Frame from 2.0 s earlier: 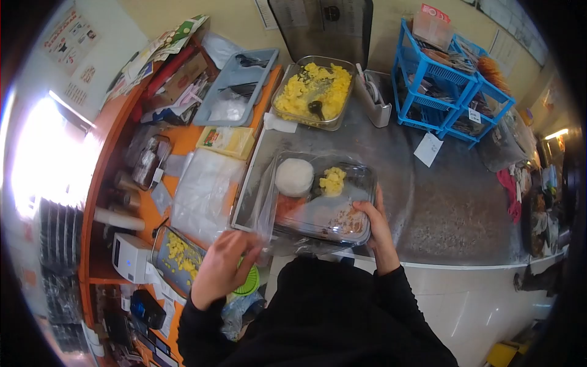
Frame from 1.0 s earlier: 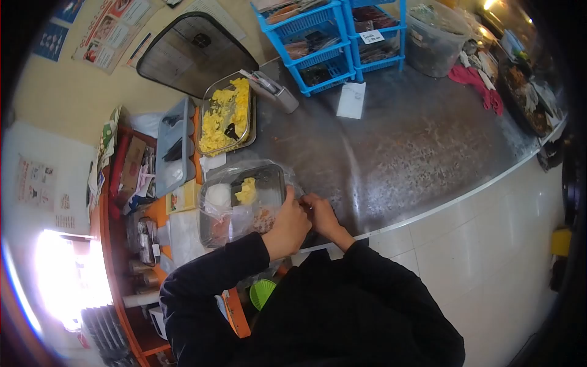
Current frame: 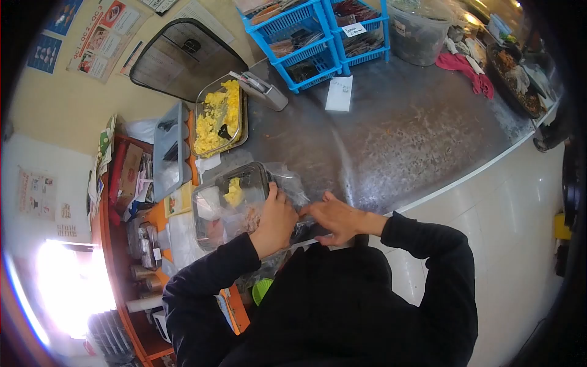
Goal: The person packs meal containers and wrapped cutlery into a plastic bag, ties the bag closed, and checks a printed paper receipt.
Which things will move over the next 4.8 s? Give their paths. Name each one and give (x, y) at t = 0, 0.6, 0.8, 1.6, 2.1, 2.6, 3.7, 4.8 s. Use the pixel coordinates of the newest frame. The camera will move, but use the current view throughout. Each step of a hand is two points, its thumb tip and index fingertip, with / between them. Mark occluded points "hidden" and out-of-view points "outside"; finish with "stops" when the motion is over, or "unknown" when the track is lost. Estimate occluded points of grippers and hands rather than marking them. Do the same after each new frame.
stack of lidded meal containers: (231, 206) (234, 209) (233, 212) (206, 242) (198, 240) (163, 262) (163, 262) (210, 190)
clear plastic bag: (271, 202) (275, 205) (273, 205) (262, 214) (231, 215) (196, 238) (212, 196) (231, 180)
left hand: (283, 238)/(283, 213) (285, 238)/(283, 215) (284, 238)/(283, 215) (256, 195)/(252, 177) (241, 209)/(235, 189) (134, 223)/(133, 212) (130, 205)/(130, 195) (193, 195)/(216, 187)
right hand: (321, 238)/(303, 217) (327, 240)/(324, 234) (328, 229)/(326, 223) (301, 171)/(297, 165) (217, 174)/(224, 156) (194, 160)/(177, 167) (282, 106)/(282, 122) (256, 129)/(253, 133)

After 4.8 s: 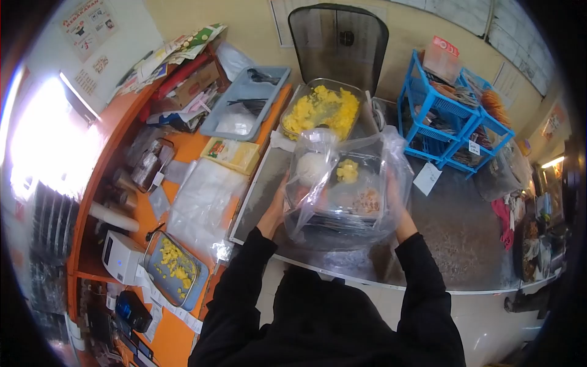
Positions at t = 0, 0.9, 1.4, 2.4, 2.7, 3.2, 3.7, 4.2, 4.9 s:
bundle of wrapped black cutlery: (262, 76) (262, 76) (262, 76) (265, 71) (300, 53) (157, 96) (219, 249) (290, 251) (304, 249)
left hand: (285, 169)/(306, 178) (276, 147)/(300, 147) (217, 110)/(230, 112) (232, 203)/(233, 208) (247, 208)/(248, 212) (136, 179)/(129, 180) (223, 246)/(232, 241) (299, 254)/(299, 245) (310, 265)/(308, 263)
right hand: (386, 164)/(372, 162) (407, 183)/(392, 181) (252, 33)/(257, 29) (277, 73)/(280, 68) (297, 64)/(301, 68) (156, 114)/(166, 107) (250, 273)/(239, 249) (339, 271)/(340, 258) (314, 257)/(314, 249)

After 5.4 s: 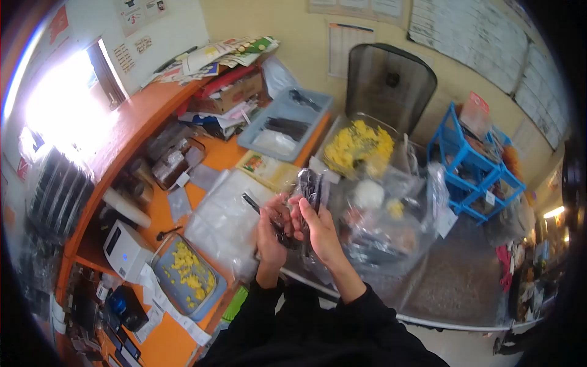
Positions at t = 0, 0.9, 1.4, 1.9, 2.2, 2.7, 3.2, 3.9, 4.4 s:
clear plastic bag: (387, 220) (387, 220) (387, 220) (387, 220) (387, 220) (387, 220) (387, 220) (391, 235) (390, 237)
bundle of wrapped black cutlery: (295, 209) (223, 164) (226, 195) (222, 191) (217, 192) (217, 129) (401, 128) (481, 193) (351, 239)
single wrapped black spoon: (305, 99) (305, 99) (305, 102) (303, 91) (297, 77) (226, 93) hidden hidden hidden
left hand: (261, 208)/(283, 200) (216, 144)/(225, 142) (230, 179)/(231, 181) (225, 176)/(225, 176) (219, 175)/(219, 176) (202, 118)/(220, 115) (376, 177)/(380, 132) (367, 213)/(368, 210) (330, 210)/(322, 214)
right hand: (303, 204)/(292, 203) (223, 122)/(227, 127) (309, 107)/(312, 107) (309, 90)/(312, 89) (299, 82)/(307, 78) (216, 87)/(214, 83) (365, 131)/(372, 101) (472, 193)/(474, 167) (362, 260)/(357, 249)

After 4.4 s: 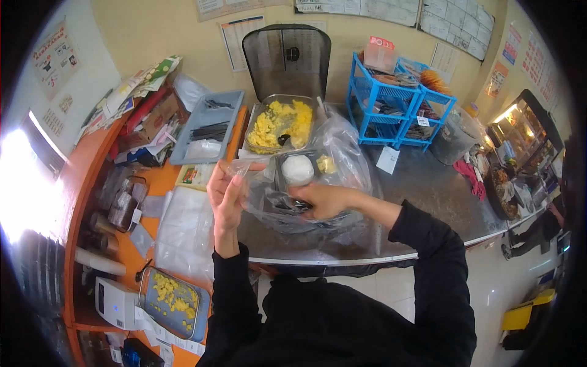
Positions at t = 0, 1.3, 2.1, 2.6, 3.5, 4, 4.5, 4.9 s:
stack of lidded meal containers: (316, 183) (316, 183) (316, 183) (316, 183) (316, 183) (298, 236) (299, 242) (308, 244)
clear plastic bag: (316, 183) (320, 181) (317, 185) (317, 187) (298, 185) (289, 200) (290, 211) (294, 211)
left hand: (236, 173)/(234, 181) (250, 137)/(251, 142) (274, 149)/(265, 144) (262, 145)/(254, 142) (294, 154)/(294, 142) (307, 122)/(354, 170) (265, 216)/(338, 180) (258, 210)/(326, 208)
right hand: (303, 216)/(295, 207) (369, 141)/(375, 129) (339, 158)/(352, 144) (392, 122)/(408, 104) (286, 149)/(297, 131) (290, 204)/(301, 195) (270, 203)/(293, 200) (257, 153)/(268, 155)

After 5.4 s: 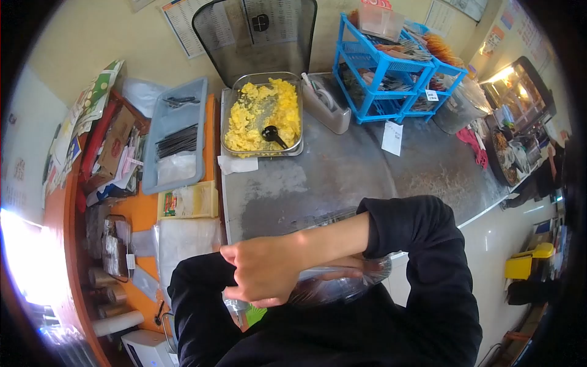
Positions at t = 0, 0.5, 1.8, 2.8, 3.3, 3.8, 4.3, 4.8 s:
stack of lidded meal containers: (335, 260) (319, 248) (324, 263) (306, 233) (297, 239) stops
clear plastic bag: (335, 264) (316, 242) (323, 264) (311, 241) (303, 247) (301, 242) (304, 239) (296, 239)
left hand: (323, 300)/(372, 260) (306, 263)/(344, 220) (361, 282)/(358, 280) (322, 217)/(329, 193) (322, 235)/(329, 208) (321, 237)/(333, 215) (323, 234)/(319, 213) (316, 238)/(318, 218)
right hand: (255, 296)/(256, 284) (309, 332)/(288, 329) (237, 260)/(237, 264) (341, 307)/(336, 293) (347, 233)/(343, 207) (333, 226)/(330, 204) (184, 185)/(183, 186) (167, 183)/(165, 184)

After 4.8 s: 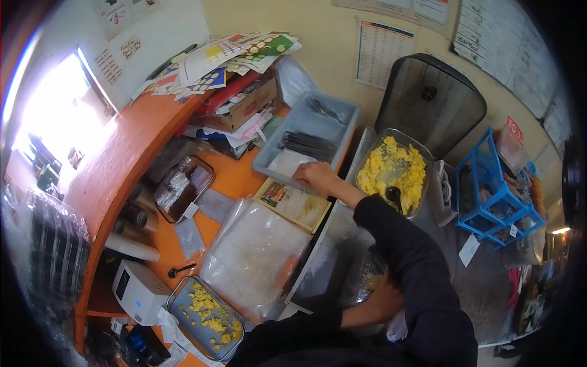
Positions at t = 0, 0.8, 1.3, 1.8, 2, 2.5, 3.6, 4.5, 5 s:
clear plastic bag: (383, 294) (403, 295) (405, 296) (401, 295) (400, 295) (402, 291) (400, 290) (399, 296) (401, 299)
thin white plastic tie: hidden (427, 304) (410, 298) (409, 299) (408, 299) (408, 303) (411, 294) (411, 294) (402, 292)
left hand: (400, 301)/(409, 287) (414, 290)/(409, 288) (407, 302)/(408, 297) (398, 304)/(407, 298) (395, 302)/(403, 298) (397, 307)/(404, 303) (407, 295)/(409, 290) (406, 294)/(408, 290) (407, 282)/(405, 285)
right hand: (300, 181)/(297, 180) (435, 306)/(434, 302) (415, 299)/(417, 295) (414, 301)/(414, 296) (415, 302)/(415, 296) (412, 302)/(433, 283) (410, 307)/(428, 292) (413, 306)/(425, 291) (407, 316)/(404, 301)

